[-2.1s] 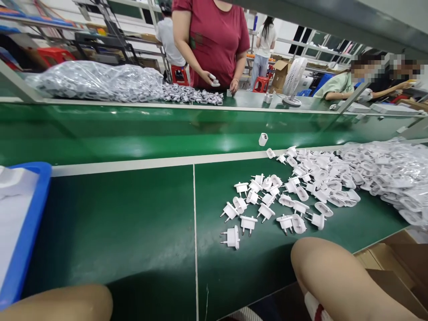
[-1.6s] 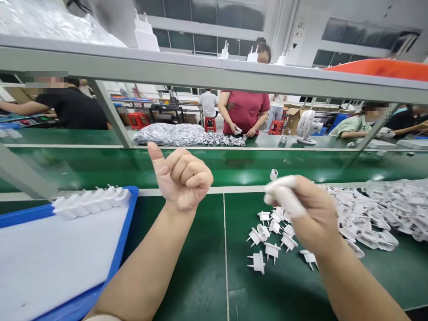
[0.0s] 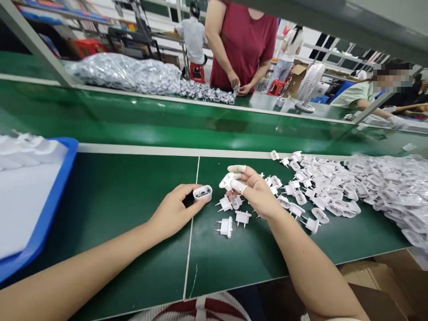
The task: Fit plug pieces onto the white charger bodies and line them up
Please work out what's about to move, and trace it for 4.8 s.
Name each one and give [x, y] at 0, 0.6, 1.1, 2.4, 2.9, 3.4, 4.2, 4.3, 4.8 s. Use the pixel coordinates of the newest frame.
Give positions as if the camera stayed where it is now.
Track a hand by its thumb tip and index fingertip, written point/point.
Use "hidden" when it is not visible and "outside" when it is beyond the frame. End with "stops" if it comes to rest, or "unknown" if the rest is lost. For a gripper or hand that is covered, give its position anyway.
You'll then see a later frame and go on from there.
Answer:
white charger body: [202, 193] [205, 210] [204, 211] hidden hidden hidden hidden hidden hidden
white two-pin plug piece: [229, 181] [201, 204] [200, 205] outside hidden hidden hidden hidden hidden
white two-pin plug piece: [225, 204] hidden hidden hidden hidden hidden hidden hidden [226, 193]
white two-pin plug piece: [274, 155] [274, 155] [274, 155] [274, 155] [274, 155] [274, 155] [273, 169] [270, 165] [190, 186]
left hand: [209, 196]/[207, 189] [211, 215]/[212, 206] [210, 215]/[211, 206] outside unknown
right hand: [228, 185]/[228, 172] [208, 205]/[196, 198] [210, 204]/[203, 203] [232, 224]/[214, 206] [231, 211]/[216, 200] [234, 220]/[220, 210] [225, 217]/[215, 210] [227, 216]/[216, 209] [223, 196]/[220, 185]

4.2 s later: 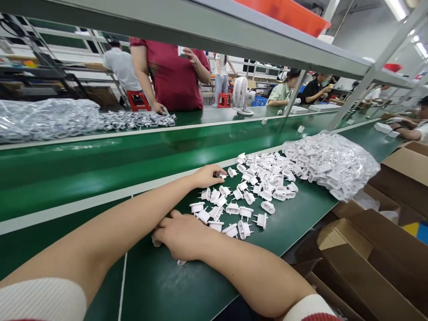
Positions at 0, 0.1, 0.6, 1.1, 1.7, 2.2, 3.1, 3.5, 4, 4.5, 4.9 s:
white two-pin plug piece: hidden hidden [157, 224] [127, 246] [120, 251] [114, 268] [111, 256] [118, 254] [112, 254] [118, 251] [119, 249]
white two-pin plug piece: [220, 175] [213, 172] [112, 233] [121, 249] [115, 248] [110, 247] stops
left hand: [228, 179]/[226, 174] [216, 176]/[218, 174] [105, 230]/[120, 218] [120, 256]/[128, 238] [112, 258]/[118, 246] [112, 259]/[102, 270] [98, 263]/[109, 242] [108, 259]/[116, 248] [111, 257]/[116, 256] [111, 260]/[115, 268] [115, 263]/[118, 268]
right hand: [174, 248]/[159, 245] [176, 246]/[159, 244] [152, 230]/[149, 217] [138, 244]/[105, 236] [125, 251]/[109, 241] [127, 259]/[104, 260] [105, 273]/[109, 245] [106, 271]/[116, 239] [103, 268]/[113, 240] [107, 266]/[115, 246] [106, 274]/[126, 261]

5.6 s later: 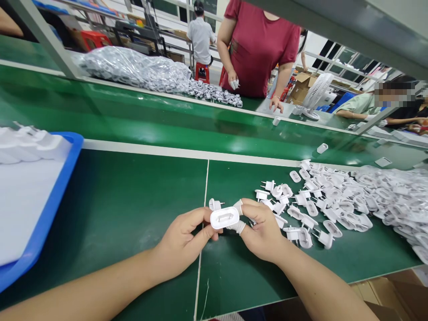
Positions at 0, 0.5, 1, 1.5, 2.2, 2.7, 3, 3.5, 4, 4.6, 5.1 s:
white two-pin plug piece: [225, 218] [227, 205] [224, 201] [225, 203] [210, 191] [212, 194] [211, 193] [211, 194] [211, 195] stops
left hand: [216, 222]/[219, 233] [221, 220]/[223, 229] [222, 215]/[220, 226] [223, 216]/[218, 229] [216, 203]/[218, 218] [217, 206]/[218, 222] [215, 206]/[217, 222] [216, 206]/[217, 223] [218, 207]/[218, 222] [218, 208]/[218, 224] [219, 209]/[218, 225]
right hand: [224, 221]/[231, 230] [220, 224]/[230, 220] [222, 226]/[224, 213] [222, 229]/[227, 220] [228, 215]/[221, 212] [228, 217]/[222, 216] [226, 220]/[220, 217] [225, 222]/[219, 215] [231, 227]/[222, 216] [242, 228]/[221, 222] [244, 227]/[219, 223]

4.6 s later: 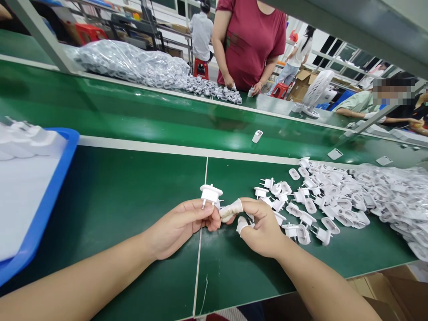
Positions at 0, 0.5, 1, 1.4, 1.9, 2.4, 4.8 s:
white charger body: [257, 136] [257, 136] [257, 136] [257, 136] [225, 126] [213, 125] [191, 213]
white two-pin plug piece: [211, 193] [212, 194] [216, 203] [226, 206] [234, 204] [241, 203] [231, 221]
left hand: [217, 205]/[217, 221] [217, 206]/[217, 222] [220, 213]/[210, 236] [235, 221]/[226, 241] [224, 122]/[219, 124] [219, 126]/[214, 125] [204, 224]/[207, 209]
right hand: [241, 225]/[220, 219] [242, 224]/[217, 220] [234, 220]/[217, 210] [244, 213]/[224, 207] unknown

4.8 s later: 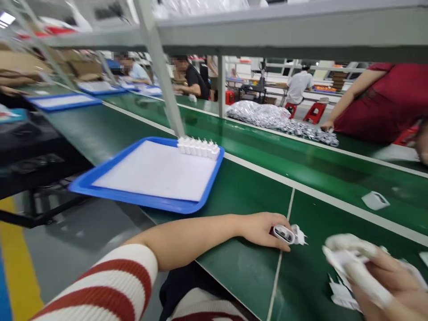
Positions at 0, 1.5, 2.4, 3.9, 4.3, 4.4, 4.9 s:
white charger body: [283, 234] [278, 243] [219, 179] [176, 143] stops
white two-pin plug piece: [340, 261] [285, 243] [226, 180] [175, 137] stops
white two-pin plug piece: [299, 235] [299, 235] [299, 235] [294, 252] [303, 248] [306, 246] [320, 240]
white charger body: [375, 201] [375, 201] [375, 201] [375, 201] [282, 158] [282, 159] [298, 232]
left hand: [288, 251]/[292, 239] [288, 259]/[288, 254] [224, 186]/[221, 177] [240, 125]/[240, 123] [285, 164]/[281, 161] [284, 165]/[282, 160] [302, 242]/[299, 227]
right hand: [331, 252]/[327, 241] [297, 244]/[298, 255] [307, 253]/[295, 237] [297, 260]/[286, 247] unknown

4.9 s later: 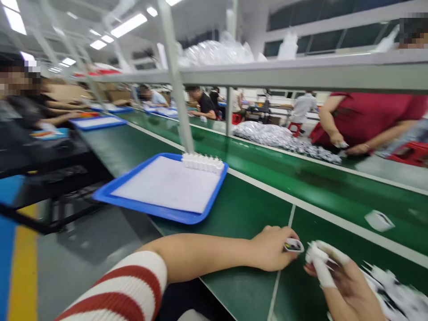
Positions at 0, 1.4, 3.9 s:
white two-pin plug piece: [314, 254] [300, 262] [305, 262]
white charger body: [293, 245] [299, 245] [298, 260]
left hand: [299, 258]/[297, 243] [303, 268]/[319, 270] unknown
right hand: [316, 259]/[315, 244] [306, 266]/[312, 263] [299, 278]/[298, 249]

